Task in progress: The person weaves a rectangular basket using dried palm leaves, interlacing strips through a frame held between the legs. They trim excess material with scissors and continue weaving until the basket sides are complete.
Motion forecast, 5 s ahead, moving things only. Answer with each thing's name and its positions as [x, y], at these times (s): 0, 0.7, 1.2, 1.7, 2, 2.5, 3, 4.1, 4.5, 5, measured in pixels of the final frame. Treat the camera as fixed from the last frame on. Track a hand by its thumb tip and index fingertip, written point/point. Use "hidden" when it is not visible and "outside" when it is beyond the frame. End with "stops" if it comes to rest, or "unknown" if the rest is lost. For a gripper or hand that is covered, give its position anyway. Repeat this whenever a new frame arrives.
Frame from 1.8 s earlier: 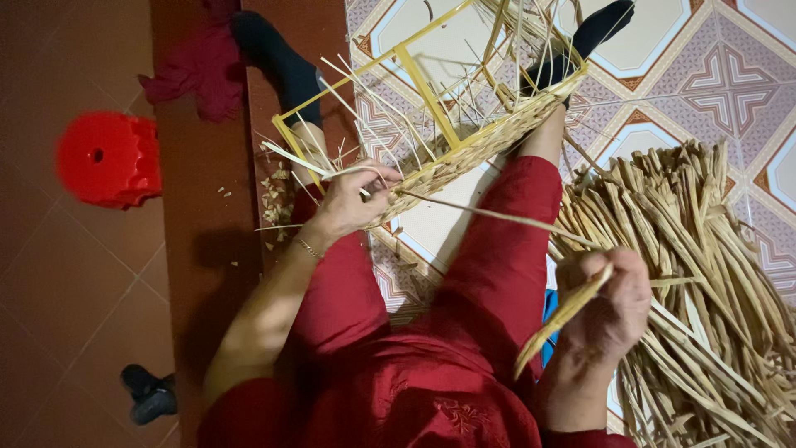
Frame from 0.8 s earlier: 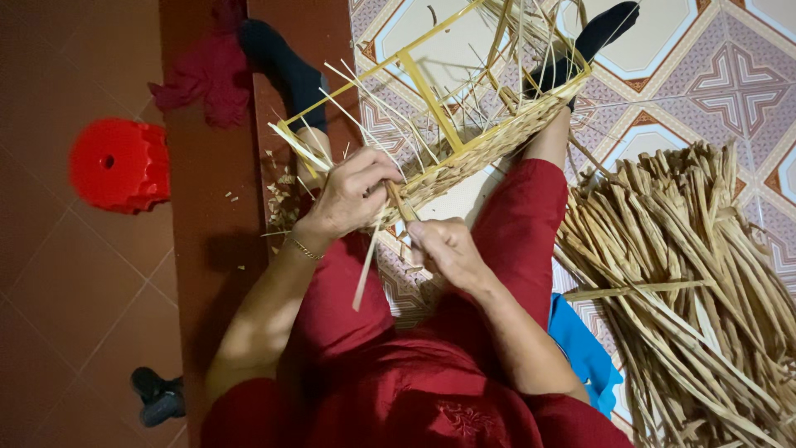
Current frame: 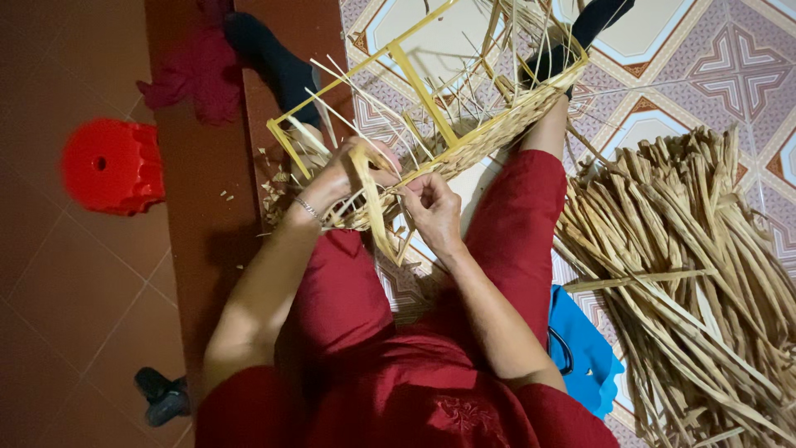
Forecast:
dried palm leaf strip: [373, 205] [379, 201] [378, 199] [418, 207] [394, 201] [428, 198] [420, 193] [468, 228] [410, 204] [372, 173]
left hand: [398, 184]/[398, 169] [393, 179]/[395, 171] [390, 180]/[395, 172] [370, 194]/[386, 170] [382, 210]/[371, 146] [392, 192]/[380, 175] [390, 187]/[382, 182] [387, 156]/[387, 137] [386, 180]/[395, 167] [399, 168]/[397, 157]
right hand: [402, 190]/[411, 190] [404, 190]/[410, 183] [410, 194]/[414, 194] [453, 220]/[459, 224] [404, 212]/[408, 198] [448, 209]/[458, 204] [431, 201]/[436, 207] [477, 248]/[475, 252] [427, 223]/[429, 238] [413, 185]/[423, 183]

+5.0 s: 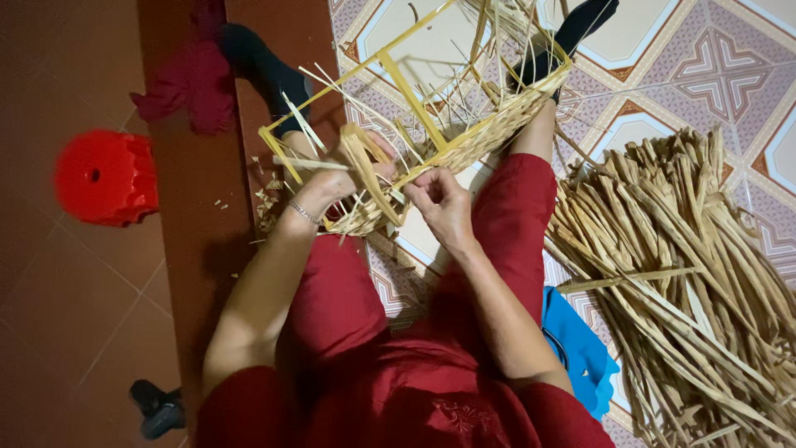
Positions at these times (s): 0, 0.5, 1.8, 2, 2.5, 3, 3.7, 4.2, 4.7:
dried palm leaf strip: [368, 177] [382, 170] [471, 197] [471, 198] [457, 196] [528, 189] [398, 192] [399, 180] [364, 131]
left hand: [394, 172]/[392, 161] [403, 175]/[396, 157] [367, 203]/[393, 161] [392, 200]/[395, 163] [389, 180]/[391, 176] [369, 157]/[378, 147] [380, 178]/[381, 148] [383, 165]/[384, 149] [374, 154]/[365, 158]
right hand: [408, 188]/[418, 186] [405, 182]/[417, 186] [521, 210]/[528, 181] [443, 193]/[450, 184] [495, 200]/[495, 199] [564, 249]/[583, 193] [408, 233]/[433, 234] [400, 208]/[417, 222] [439, 170]/[438, 165]

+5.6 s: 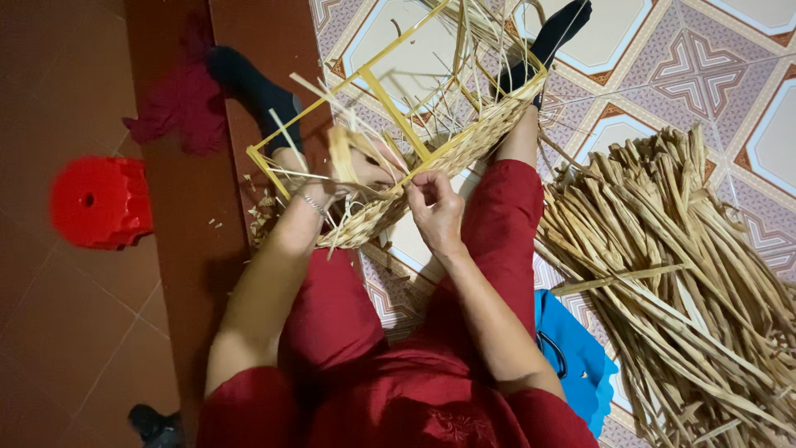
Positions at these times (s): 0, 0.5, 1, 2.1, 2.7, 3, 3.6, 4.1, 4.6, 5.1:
dried palm leaf strip: [342, 156] [414, 185] [460, 195] [538, 238] [397, 199] [348, 161] [365, 172] [364, 176] [446, 196] [466, 199]
left hand: [383, 148]/[381, 142] [386, 176]/[391, 164] [391, 176]/[393, 174] [381, 169]/[382, 151] [380, 167]/[392, 163] [376, 158]/[376, 149] [386, 158]/[392, 157] [397, 173]/[399, 160] [391, 185]/[395, 171] [390, 184]/[396, 175]
right hand: [409, 184]/[417, 179] [469, 194]/[474, 193] [499, 200]/[504, 176] [492, 257]/[491, 229] [412, 225]/[417, 240] [421, 184]/[425, 180] [406, 181]/[418, 182] [405, 186]/[413, 187] [493, 210]/[507, 208] [518, 205]/[527, 192]

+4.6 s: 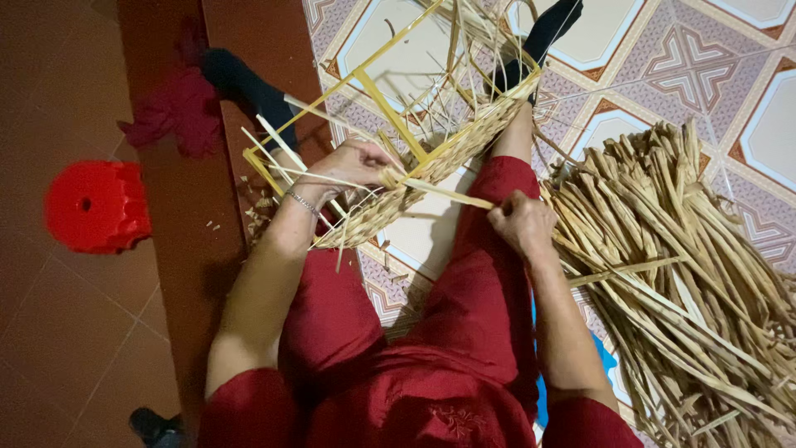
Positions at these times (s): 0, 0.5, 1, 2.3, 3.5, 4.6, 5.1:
dried palm leaf strip: [445, 194] [465, 197] [439, 199] [388, 171] [386, 172] [440, 184] [446, 183]
left hand: [390, 184]/[394, 170] [389, 183]/[395, 175] [391, 186]/[391, 178] [386, 165]/[381, 152] [400, 166]/[402, 159] [396, 158]/[398, 159] [385, 144]/[393, 142]
right hand: [493, 207]/[506, 206] [518, 203]/[526, 189] [455, 205]/[457, 201] [430, 170]/[426, 175] [414, 181]/[422, 175] [443, 189]/[450, 174] [479, 188]/[478, 182]

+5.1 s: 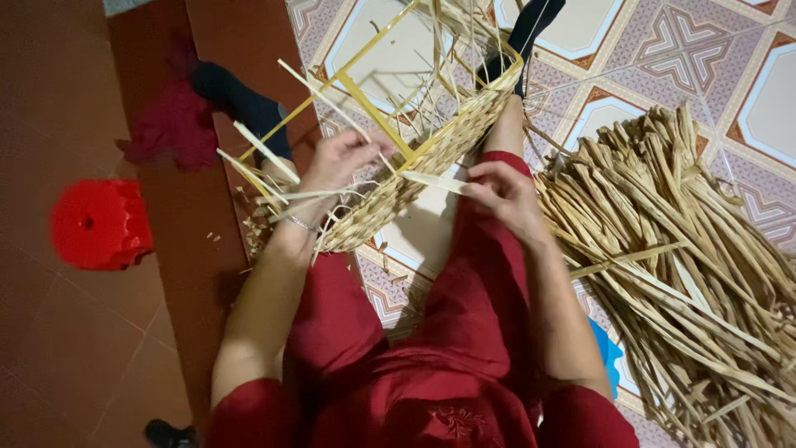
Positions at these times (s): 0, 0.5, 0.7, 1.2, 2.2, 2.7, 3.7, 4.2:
dried palm leaf strip: [440, 183] [449, 193] [416, 178] [369, 148] [373, 154] [374, 154] [430, 186] [443, 184]
left hand: [376, 148]/[384, 145] [390, 146]/[382, 112] [397, 167]/[398, 132] [388, 158]/[389, 155] [393, 165]/[393, 161] [392, 168]/[391, 160] [401, 187]/[394, 172] [392, 186]/[392, 173]
right hand: [473, 186]/[471, 180] [466, 204]/[463, 212] [436, 196]/[441, 216] [417, 178]/[425, 176] [405, 179]/[411, 174] [410, 179]/[416, 182] [440, 197]/[445, 174] [477, 184]/[469, 179]

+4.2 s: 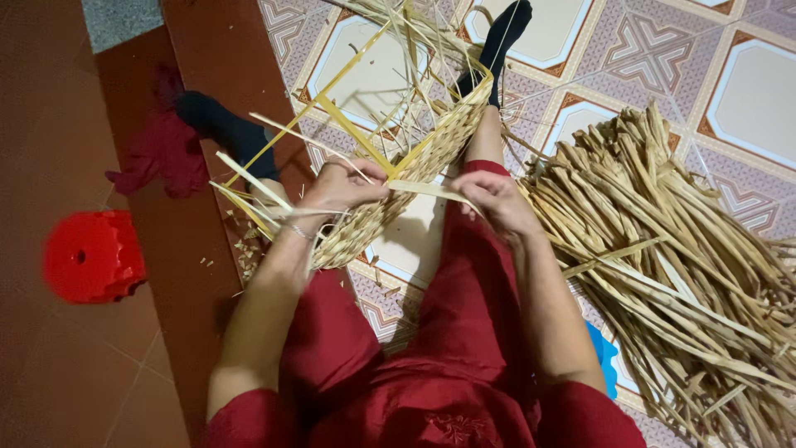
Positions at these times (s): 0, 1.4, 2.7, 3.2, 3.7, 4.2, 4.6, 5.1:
dried palm leaf strip: [429, 190] [376, 167] [427, 181] [418, 178] [420, 181] [440, 155] [389, 169] [384, 144]
left hand: [380, 194]/[379, 182] [394, 163]/[391, 154] [388, 168]/[398, 161] [399, 183]/[397, 168] [398, 179]/[401, 170] [379, 143]/[371, 122] [386, 145]/[392, 145] [394, 142]/[399, 134]
right hand: [462, 189]/[454, 184] [407, 176]/[418, 179] [463, 197]/[474, 195] [425, 188]/[432, 179] [436, 187]/[437, 188] [440, 179]/[440, 186] [412, 179]/[410, 185] [414, 165]/[417, 165]

